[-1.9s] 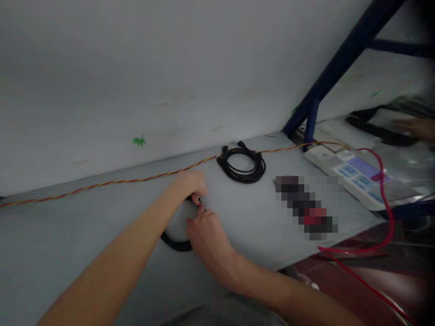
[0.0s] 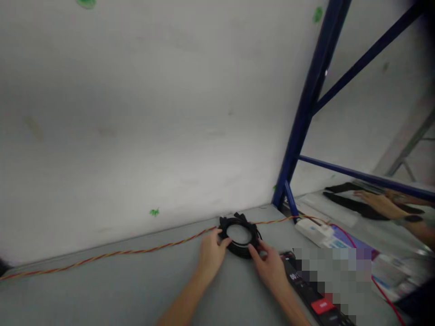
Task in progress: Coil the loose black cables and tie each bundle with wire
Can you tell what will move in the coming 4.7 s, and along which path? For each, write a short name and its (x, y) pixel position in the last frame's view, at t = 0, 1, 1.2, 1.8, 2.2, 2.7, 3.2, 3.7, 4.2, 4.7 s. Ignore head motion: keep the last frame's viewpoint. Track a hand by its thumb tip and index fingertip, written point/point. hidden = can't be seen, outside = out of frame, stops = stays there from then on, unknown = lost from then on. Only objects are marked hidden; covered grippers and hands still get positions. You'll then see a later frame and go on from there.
left hand: (230, 240)/(224, 232) (193, 300)/(201, 268) (200, 315)/(203, 272) (205, 310)/(204, 274) (205, 307)/(204, 275) stops
right hand: (250, 243)/(255, 242) (193, 290)/(183, 261) (191, 296)/(184, 261) (188, 300)/(185, 262) (191, 294)/(185, 261) stops

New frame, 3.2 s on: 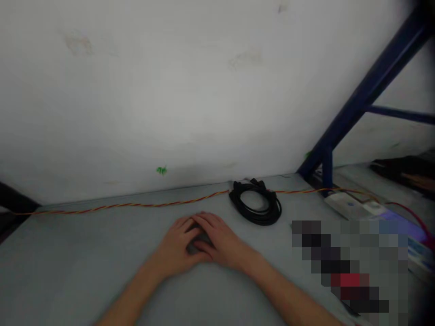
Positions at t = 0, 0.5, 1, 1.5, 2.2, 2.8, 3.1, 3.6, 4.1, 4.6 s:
coiled black cable: (254, 200) (254, 200) (254, 200) (254, 200) (254, 200) (256, 194) (257, 191) (251, 186) (200, 215) (207, 229)
left hand: (210, 259)/(210, 233) (211, 259)/(211, 232) (211, 259)/(211, 231) (211, 258)/(211, 232) (208, 254)/(208, 231) (205, 245)/(207, 231) (205, 245)/(207, 231) (204, 242)/(206, 224) (185, 217)/(188, 219) (189, 221)/(192, 228)
right hand: (197, 245)/(191, 218) (198, 245)/(191, 218) (198, 245)/(191, 218) (197, 244)/(191, 218) (199, 240)/(193, 216) (237, 202)/(241, 200) (250, 191)/(250, 189) (255, 197)/(248, 189) (228, 210)/(216, 215) (224, 213)/(225, 227)

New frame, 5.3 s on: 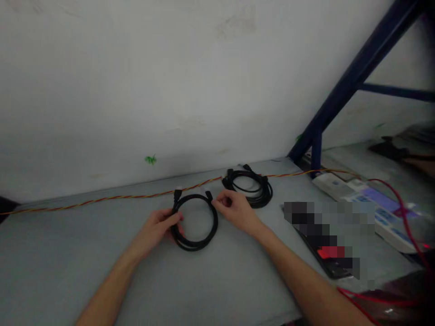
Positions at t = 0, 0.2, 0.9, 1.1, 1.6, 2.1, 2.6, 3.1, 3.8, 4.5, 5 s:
coiled black cable: (194, 222) (195, 222) (198, 222) (198, 222) (197, 221) (198, 228) (198, 229) (195, 249) (195, 253) stops
long black twist tie: (214, 204) (213, 209) (214, 211) (215, 211) (216, 211) (221, 208) (228, 192) (203, 209) (193, 209) (193, 235) (182, 212)
left hand: (184, 213)/(183, 222) (186, 215)/(184, 226) (186, 216)/(184, 229) (185, 216)/(184, 228) (186, 215)/(183, 227) (187, 218)/(183, 231) (185, 219)/(181, 233) (186, 238)/(173, 254) (185, 223)/(185, 223) (189, 225)/(189, 227) (167, 208)/(166, 210)
right hand: (213, 201)/(218, 206) (207, 212)/(210, 216) (221, 205)/(218, 207) (222, 208)/(218, 209) (223, 207)/(222, 209) (229, 209)/(236, 211) (239, 189)/(248, 193) (215, 206)/(221, 212) (204, 219)/(209, 223) (203, 230)/(207, 237) (202, 214)/(199, 205)

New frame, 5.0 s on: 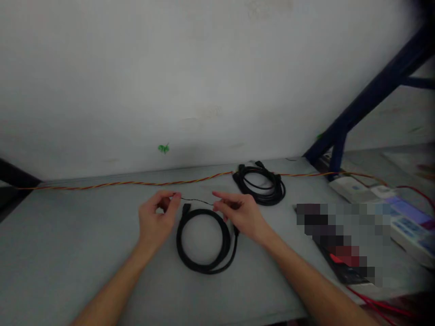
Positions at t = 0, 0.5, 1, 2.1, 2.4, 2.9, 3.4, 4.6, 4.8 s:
coiled black cable: (205, 241) (205, 241) (205, 241) (205, 241) (205, 240) (207, 232) stops
long black twist tie: (196, 200) (195, 197) (196, 189) (116, 199) stops
left hand: (179, 195)/(178, 198) (177, 195)/(175, 194) (172, 189)/(171, 192) (101, 195)/(92, 196) (143, 193)/(142, 192) (181, 219)/(184, 217) (187, 220)/(184, 223) (190, 214)/(187, 214) (185, 216)/(186, 214)
right hand: (213, 204)/(209, 196) (215, 203)/(216, 208) (222, 190)/(221, 200) (214, 204)/(212, 205) (208, 217)/(206, 208) (212, 206)/(207, 201) (212, 205)/(205, 200) (215, 204)/(208, 205) (214, 205)/(206, 204)

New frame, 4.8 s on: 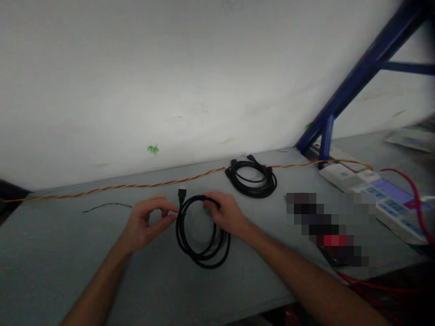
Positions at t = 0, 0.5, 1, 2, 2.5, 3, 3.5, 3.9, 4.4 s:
coiled black cable: (201, 230) (200, 230) (198, 231) (193, 236) stops
short black twist tie: (178, 208) (172, 211) (172, 218) (181, 214) (190, 236) (192, 220) (187, 229) (185, 229) hidden
left hand: (176, 216)/(177, 214) (174, 213)/(174, 216) (174, 223)/(167, 226) (183, 220)/(179, 222) (186, 238)/(180, 241) (185, 222)/(186, 227) (185, 232)/(176, 237) (177, 231)/(170, 237) unknown
right hand: (207, 203)/(199, 202) (207, 205)/(201, 203) (209, 206)/(200, 202) (196, 207)/(190, 201) (194, 235)/(207, 241) (196, 221)/(201, 228) (193, 229)/(203, 238) (192, 227)/(199, 238) (192, 226)/(194, 233)

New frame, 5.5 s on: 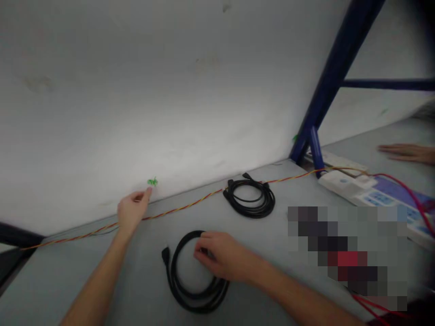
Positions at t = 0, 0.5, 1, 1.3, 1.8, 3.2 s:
right hand: (198, 256)/(198, 261) (199, 243)/(199, 247) (202, 236)/(202, 242) (203, 236)/(203, 242) (203, 236)/(203, 242) (205, 223)/(205, 225)

